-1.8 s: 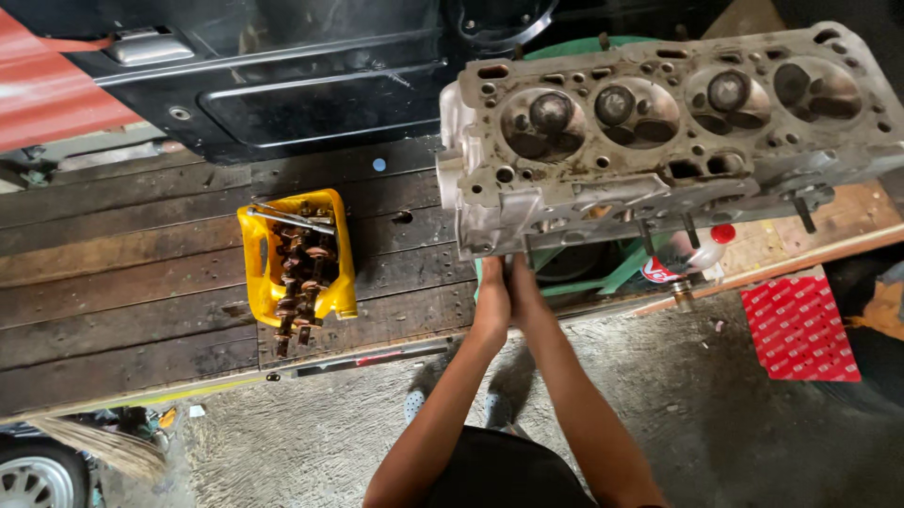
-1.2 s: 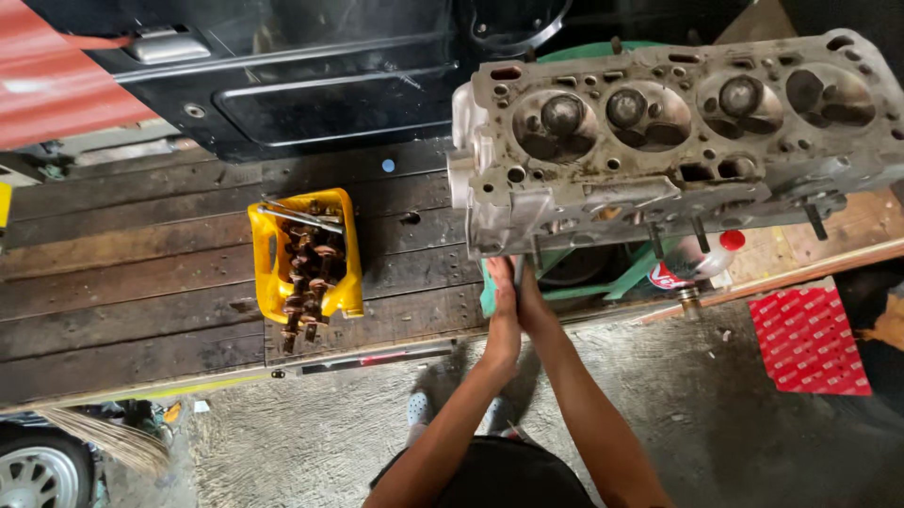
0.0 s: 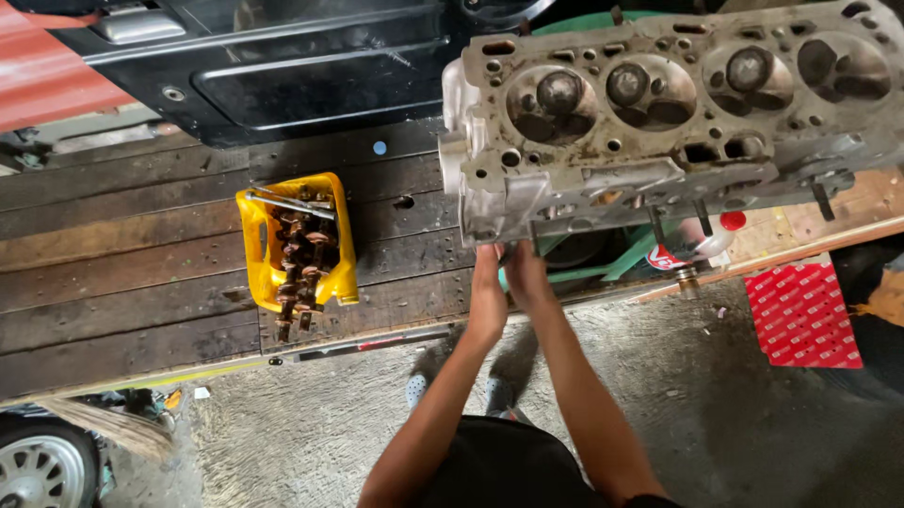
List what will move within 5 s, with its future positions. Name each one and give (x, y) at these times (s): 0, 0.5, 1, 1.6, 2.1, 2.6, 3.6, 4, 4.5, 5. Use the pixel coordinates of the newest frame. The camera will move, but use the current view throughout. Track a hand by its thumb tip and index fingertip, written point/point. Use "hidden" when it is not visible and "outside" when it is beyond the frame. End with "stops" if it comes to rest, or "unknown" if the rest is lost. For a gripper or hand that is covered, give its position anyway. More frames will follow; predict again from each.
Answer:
left hand: (485, 247)/(503, 241) (496, 254)/(504, 232) (496, 255)/(512, 246) (488, 253)/(500, 260) (476, 259)/(521, 249) (480, 263)/(511, 270) (493, 244)/(502, 229) (482, 239)/(492, 233) (484, 243)/(502, 234) (483, 248)/(498, 242)
right hand: (524, 225)/(501, 219) (522, 246)/(495, 242) (521, 246)/(495, 242) (516, 258)/(497, 252) (509, 264)/(485, 266) (513, 262)/(488, 260) (517, 244)/(490, 245) stops

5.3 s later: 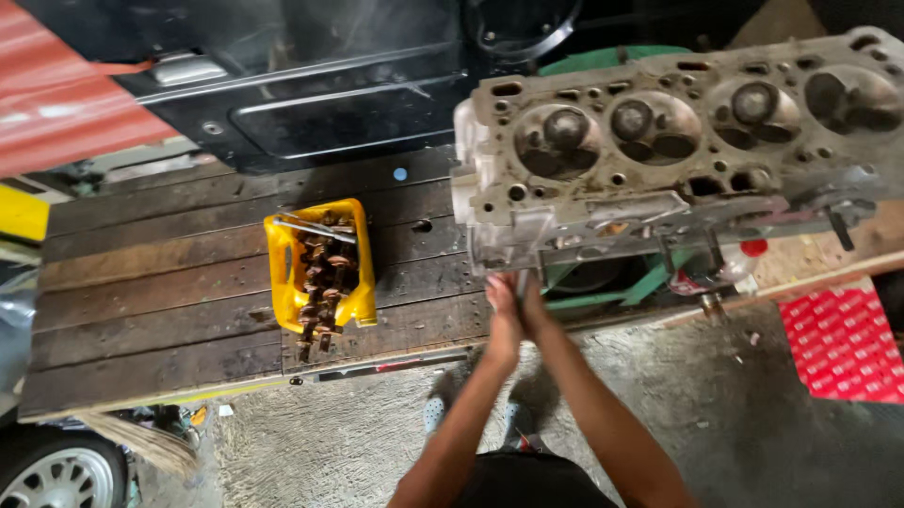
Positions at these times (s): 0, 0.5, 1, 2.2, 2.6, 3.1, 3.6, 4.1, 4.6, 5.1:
thin dark rubber hose (valve lapping stick): (521, 284) (516, 284) (520, 281) (508, 276) (518, 276) (520, 273) (512, 305) (512, 291) (511, 274) (518, 303)
left hand: (485, 269)/(499, 252) (493, 274)/(508, 266) (501, 282)/(518, 273) (492, 304)/(492, 275) (492, 265)/(512, 257) (509, 264)/(518, 254) (500, 245)/(527, 250) (488, 257)/(512, 251) (492, 296)/(501, 268) (505, 252)/(524, 262)
right hand: (521, 270)/(490, 272) (524, 261)/(502, 256) (529, 262)/(503, 260) (510, 251)/(490, 254) (523, 252)/(494, 253) unknown

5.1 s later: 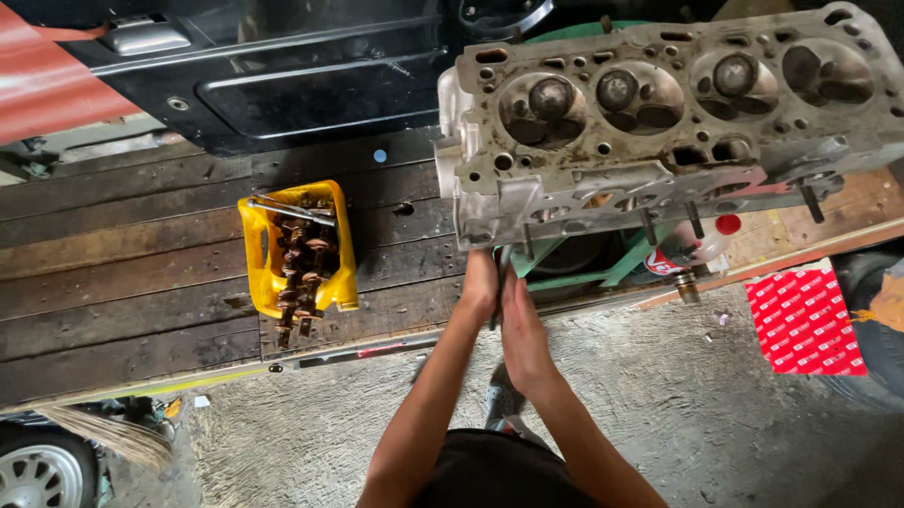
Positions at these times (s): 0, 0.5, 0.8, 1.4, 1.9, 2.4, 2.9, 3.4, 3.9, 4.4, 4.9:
thin dark rubber hose (valve lapping stick): (500, 285) (505, 258) (502, 276) (502, 273) (497, 257) (510, 259) (511, 265) (504, 267) (494, 275) (497, 264) (504, 262)
left hand: (486, 237)/(505, 246) (484, 270)/(491, 244) (488, 241)/(510, 248) (476, 241)/(486, 231) (476, 277)/(481, 249) (485, 269)/(494, 249) (490, 265)/(494, 250) (483, 249)/(489, 235) (491, 238)/(505, 259) (473, 250)/(488, 236) (477, 273)/(479, 240)
right hand: (522, 285)/(503, 264) (517, 231)/(474, 229) (520, 279)/(498, 265) (520, 273)/(500, 260) (504, 242)/(489, 240) (523, 225)/(495, 222) (523, 252)/(495, 247) (520, 274)/(497, 264) (520, 291)/(495, 277) (514, 278)/(495, 264) (515, 260)/(490, 249)

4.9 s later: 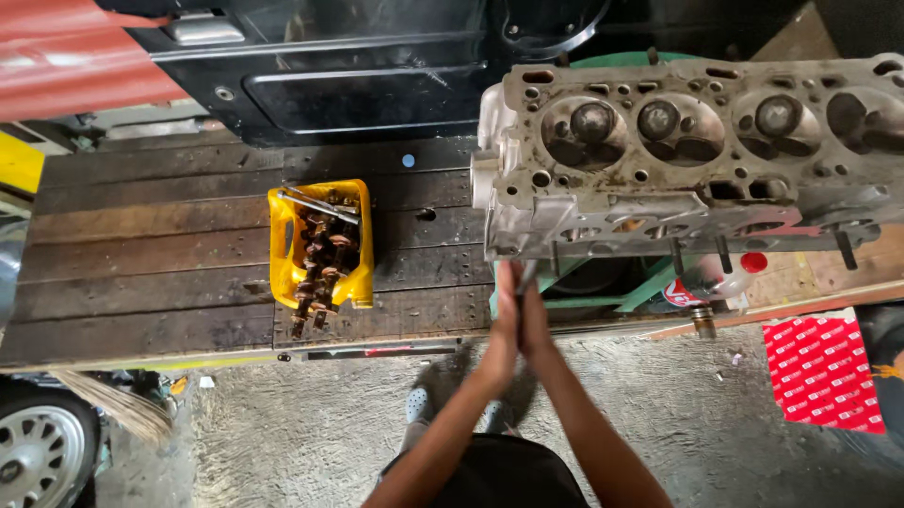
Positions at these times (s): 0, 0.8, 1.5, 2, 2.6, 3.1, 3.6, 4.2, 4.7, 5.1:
thin dark rubber hose (valve lapping stick): (524, 279) (521, 278) (515, 272) (500, 282) (524, 281) (531, 309) (564, 289) (574, 305) (582, 306) (583, 307)
left hand: (497, 287)/(501, 255) (501, 288)/(500, 260) (491, 261)/(505, 254) (480, 259)/(476, 243) (480, 272)/(461, 248) (506, 311)/(512, 290) (533, 283)/(534, 252) (557, 234)/(543, 179) (566, 222)/(549, 174) (564, 221)/(546, 177)
right hand: (535, 278)/(510, 265) (522, 276)/(503, 265) (517, 255)/(494, 256) (513, 264)/(490, 260) (528, 303)/(509, 278) (523, 302)/(531, 276) (569, 311)/(576, 289) (569, 315)/(573, 302) (569, 311)/(568, 295) (570, 314)/(565, 299)

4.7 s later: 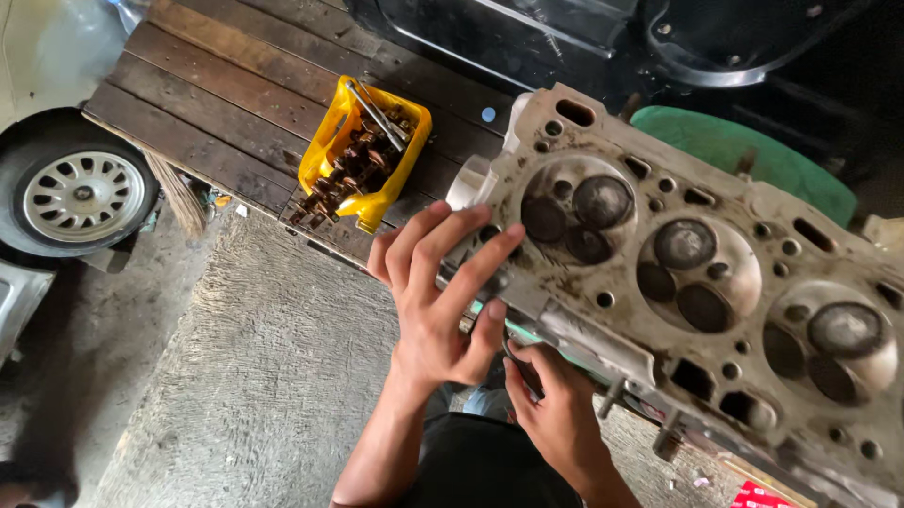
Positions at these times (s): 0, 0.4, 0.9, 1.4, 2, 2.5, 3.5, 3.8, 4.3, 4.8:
thin dark rubber hose (valve lapping stick): (523, 367) (524, 367) (539, 371) (533, 374) (519, 359) (515, 350) (480, 394) (481, 392) (483, 389) (485, 386)
left hand: (499, 302)/(511, 231) (494, 302)/(506, 232) (498, 302)/(512, 228) (506, 304)/(515, 230) (503, 308)/(516, 233) (504, 304)/(518, 232) (508, 310)/(526, 234) (509, 313)/(527, 235) (511, 317)/(530, 235) (501, 317)/(533, 236)
right hand: (506, 365)/(514, 348) (507, 368)/(510, 350) (516, 371)/(515, 348) (511, 368)/(516, 353) (499, 355)/(504, 341) (508, 352)/(509, 335) (481, 357)/(474, 347) (471, 362)/(467, 331) (471, 360)/(461, 344) (477, 349)/(472, 343)

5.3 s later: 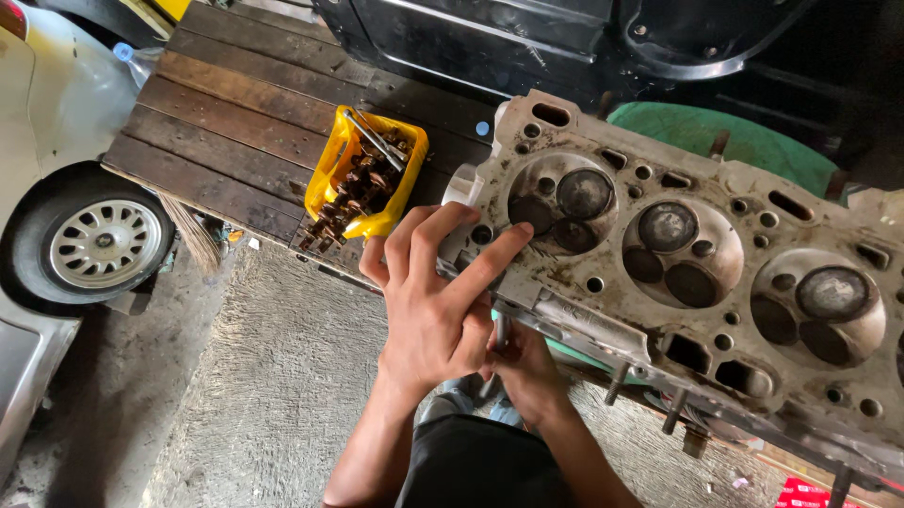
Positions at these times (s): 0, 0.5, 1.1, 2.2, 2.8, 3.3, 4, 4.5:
thin dark rubber hose (valve lapping stick): (492, 373) (488, 359) (473, 366) (474, 361) (495, 339) (493, 339) (483, 357) (481, 364)
left hand: (493, 306)/(520, 227) (487, 301)/(521, 228) (487, 290)/(531, 227) (413, 247)/(476, 202) (481, 284)/(514, 212) (447, 286)/(465, 232) (452, 285)/(475, 219) (470, 284)/(496, 219)
right hand: (485, 351)/(491, 344) (499, 328)/(491, 333) (473, 335)/(481, 309) (491, 332)/(485, 331) (490, 324)/(498, 311) (484, 326)/(488, 322) (491, 327)/(486, 325) (481, 329)/(478, 330)

